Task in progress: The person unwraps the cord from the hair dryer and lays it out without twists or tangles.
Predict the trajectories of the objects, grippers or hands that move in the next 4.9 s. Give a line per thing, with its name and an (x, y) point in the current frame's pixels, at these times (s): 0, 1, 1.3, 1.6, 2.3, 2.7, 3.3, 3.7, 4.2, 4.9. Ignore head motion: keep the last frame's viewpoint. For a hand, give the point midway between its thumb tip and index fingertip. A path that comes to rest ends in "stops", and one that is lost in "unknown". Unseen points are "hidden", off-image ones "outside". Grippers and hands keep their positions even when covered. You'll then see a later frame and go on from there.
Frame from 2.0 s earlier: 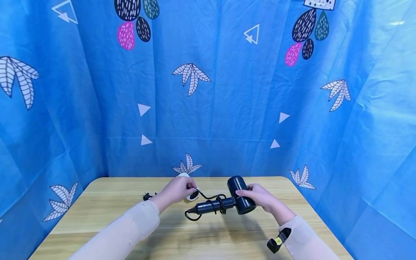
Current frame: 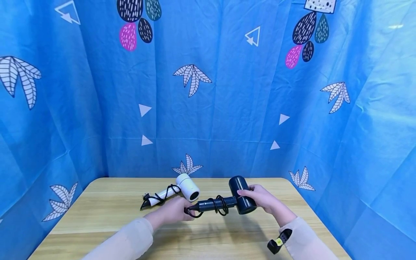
left hand: (190, 221) (189, 224) (189, 224) (189, 224) (189, 222) (190, 220) (191, 216) (193, 211) (194, 202) (197, 191)

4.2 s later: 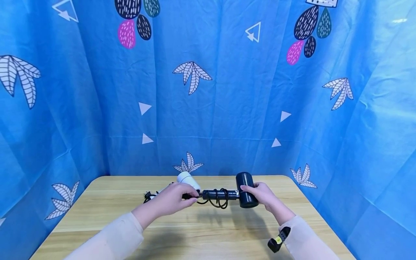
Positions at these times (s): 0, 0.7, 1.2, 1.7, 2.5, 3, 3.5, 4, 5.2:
left hand: (195, 200) (198, 189) (197, 182) (197, 176) (195, 172) (192, 174) (189, 179) (185, 187) (179, 203)

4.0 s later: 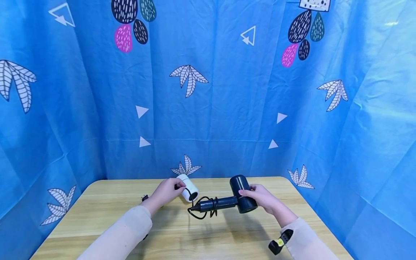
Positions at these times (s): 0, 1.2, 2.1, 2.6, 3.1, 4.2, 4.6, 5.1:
left hand: (182, 189) (176, 206) (171, 217) (170, 219) (169, 216) (170, 205) (171, 199) (172, 188)

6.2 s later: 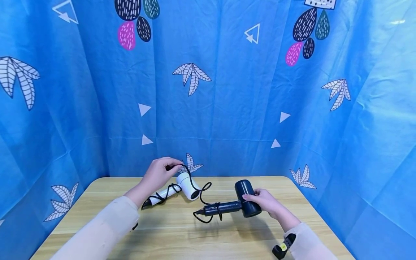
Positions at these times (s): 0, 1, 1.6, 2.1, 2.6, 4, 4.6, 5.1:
black hair dryer with cord: (239, 205) (241, 205) (243, 203) (243, 203) (244, 201) stops
left hand: (179, 166) (172, 176) (169, 184) (166, 192) (164, 200) (159, 220) (158, 224) (158, 225)
right hand: (244, 197) (247, 196) (249, 194) (250, 194) (251, 193) (255, 193) stops

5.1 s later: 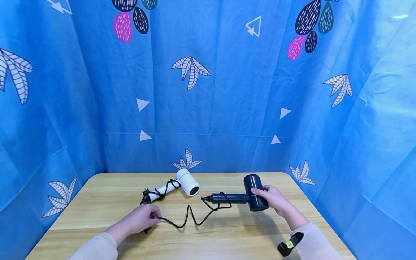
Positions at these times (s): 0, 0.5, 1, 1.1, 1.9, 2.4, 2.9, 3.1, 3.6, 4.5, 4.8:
left hand: (156, 222) (156, 221) (158, 217) (158, 217) (166, 209) (178, 205) (192, 207) (197, 208) (203, 211) stops

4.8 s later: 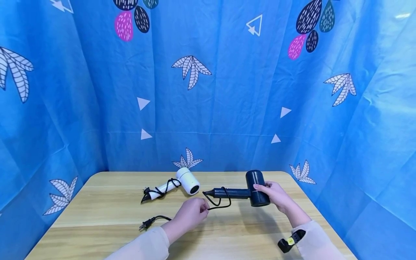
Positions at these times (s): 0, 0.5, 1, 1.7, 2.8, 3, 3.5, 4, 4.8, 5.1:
black hair dryer with cord: (248, 194) (247, 193) (248, 193) (248, 196) (247, 199) (248, 198) (250, 197) (253, 197) (261, 197) (265, 198)
left hand: (206, 213) (205, 214) (203, 211) (200, 203) (192, 191) (190, 193) (187, 199) (179, 206) (162, 210) (157, 210)
right hand: (255, 185) (255, 184) (255, 185) (255, 187) (254, 190) (255, 189) (257, 188) (261, 187) (269, 189) (273, 190)

